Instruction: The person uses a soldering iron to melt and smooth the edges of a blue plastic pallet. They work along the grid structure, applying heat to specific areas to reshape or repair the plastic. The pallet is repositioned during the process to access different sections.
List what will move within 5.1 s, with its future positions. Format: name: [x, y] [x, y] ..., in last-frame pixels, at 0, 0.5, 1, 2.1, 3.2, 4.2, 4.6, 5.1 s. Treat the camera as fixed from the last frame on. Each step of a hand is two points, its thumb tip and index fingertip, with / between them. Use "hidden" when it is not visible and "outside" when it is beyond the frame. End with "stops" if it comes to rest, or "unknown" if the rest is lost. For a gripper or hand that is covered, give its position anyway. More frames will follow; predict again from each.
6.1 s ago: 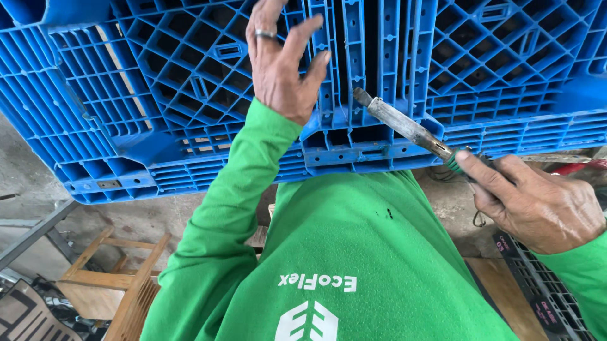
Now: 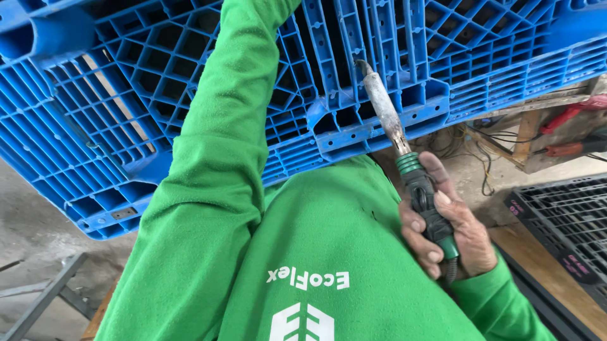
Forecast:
soldering iron with green and black handle: [407, 161] [438, 137] [464, 148] [467, 129] [458, 123] [432, 115] [425, 112] [462, 96]
right hand: [443, 198]/[425, 158] [427, 233]/[451, 160] [446, 191]/[497, 180] [466, 163]/[503, 149] [457, 175]/[479, 157] [420, 167]/[441, 147] [414, 160]/[438, 142] [471, 142]/[490, 120]

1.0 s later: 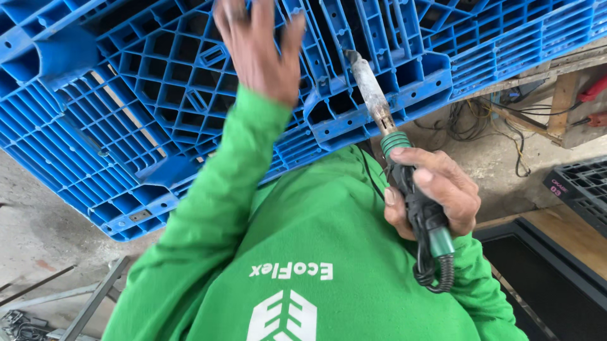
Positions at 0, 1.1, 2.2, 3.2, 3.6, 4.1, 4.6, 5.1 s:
soldering iron with green and black handle: [395, 144] [388, 125] [376, 120] [351, 113] [345, 111] [383, 93] [385, 86] [376, 92]
right hand: [384, 187]/[422, 174] [391, 158]/[422, 143] [381, 171]/[395, 152] [347, 164]/[358, 144] [341, 158]/[355, 139] [396, 138]/[409, 115] [402, 138]/[409, 114] [396, 137]/[402, 113]

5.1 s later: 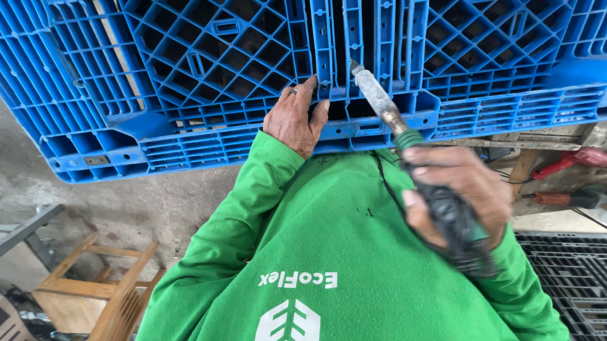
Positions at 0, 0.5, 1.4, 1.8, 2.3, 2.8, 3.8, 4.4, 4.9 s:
soldering iron with green and black handle: [408, 141] [429, 138] [429, 138] [426, 142] [422, 137] [422, 135] [424, 131] [417, 122] [408, 138]
left hand: [327, 104]/[312, 76] [323, 101]/[311, 78] [296, 111]/[296, 97] [301, 113]/[300, 99] [407, 170]/[434, 177] [422, 165]/[450, 173] [453, 185]/[455, 160] [439, 166]/[450, 154] [407, 158]/[440, 161]
right hand: [409, 190]/[425, 173] [440, 190]/[454, 174] [446, 186]/[453, 177] [444, 189]/[449, 179] [441, 192]/[444, 179] [432, 192]/[439, 173] [431, 197]/[442, 168] [431, 181]/[437, 156] [437, 198]/[432, 165]

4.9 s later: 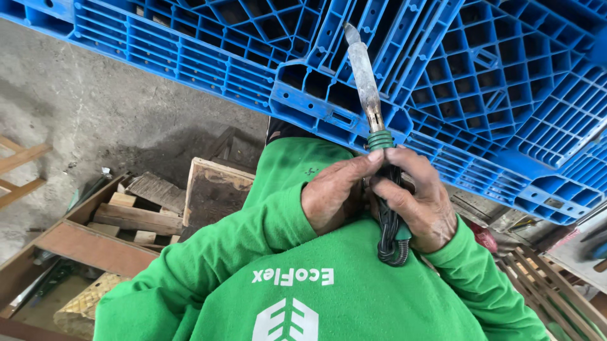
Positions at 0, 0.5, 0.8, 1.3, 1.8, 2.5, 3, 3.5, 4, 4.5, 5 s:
soldering iron with green and black handle: [380, 140] [414, 109] [366, 133] [383, 149] [412, 142] [402, 135] [400, 136] [397, 135] [404, 128] [371, 128] [319, 80]
left hand: [377, 157]/[401, 170] [406, 163]/[413, 127] [358, 174]/[361, 150] [376, 193]/[372, 166] [413, 189]/[403, 151] [397, 182]/[384, 133] [394, 184]/[382, 134] [392, 184]/[378, 131] [399, 179]/[386, 130] [360, 177]/[353, 158] [305, 121]/[297, 69]
right hand: [381, 204]/[391, 173] [391, 195]/[389, 189] [437, 151]/[459, 127] [445, 120]/[461, 102] [428, 121]/[437, 105] [421, 120]/[429, 105] [421, 119]/[429, 103] [419, 116]/[428, 100] stops

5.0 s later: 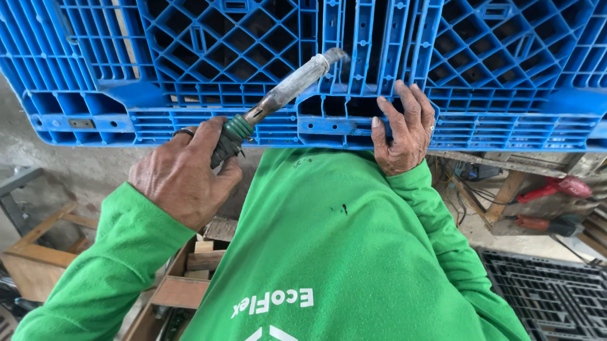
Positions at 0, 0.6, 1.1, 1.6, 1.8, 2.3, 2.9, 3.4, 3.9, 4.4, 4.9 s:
soldering iron with green and black handle: [238, 127] [252, 97] [274, 88] [270, 85] [269, 85] [258, 94] [261, 88] stops
left hand: [233, 167]/[216, 124] [223, 121]/[225, 75] [236, 115]/[244, 67] [240, 120]/[241, 67] [241, 123]/[239, 68] [239, 146]/[228, 83] [241, 134]/[233, 76] [239, 130]/[232, 76] [240, 126]/[237, 76] [239, 136]/[232, 77] [240, 134]/[236, 77]
right hand: [375, 118]/[381, 99] [370, 117]/[375, 98] [370, 115]/[376, 97] [367, 113]/[370, 96] [367, 112]/[369, 95] [366, 111]/[369, 94] stops

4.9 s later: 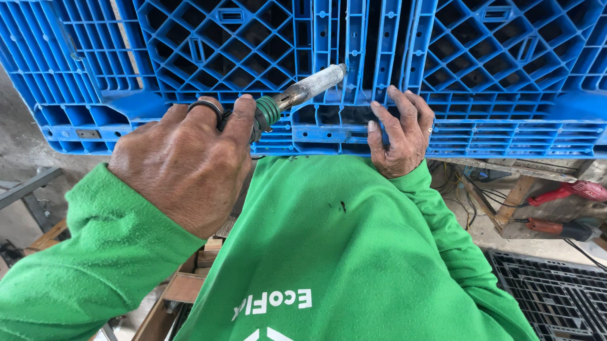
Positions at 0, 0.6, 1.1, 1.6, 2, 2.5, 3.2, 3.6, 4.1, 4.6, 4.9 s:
soldering iron with green and black handle: [266, 111] [266, 112] [379, 88] [477, 158] [466, 152] [417, 165] [420, 146] [427, 140] [439, 134] [448, 147] [434, 148]
left hand: [244, 157]/[238, 102] [248, 158]/[237, 101] [374, 133]/[352, 83] [407, 262]/[402, 202] [374, 289]/[385, 263] [305, 81]/[293, 72] [301, 79]/[293, 76] [306, 74]/[295, 73] [304, 55]/[300, 65] stops
right hand: [371, 123]/[374, 105] [373, 124]/[376, 107] [415, 150]/[407, 115] [443, 164]/[448, 156] [445, 168]/[473, 151] [413, 186]/[428, 147] [419, 166]/[432, 130] [425, 159]/[435, 120] [442, 166]/[447, 123] [464, 180]/[460, 128] [453, 186]/[440, 134]

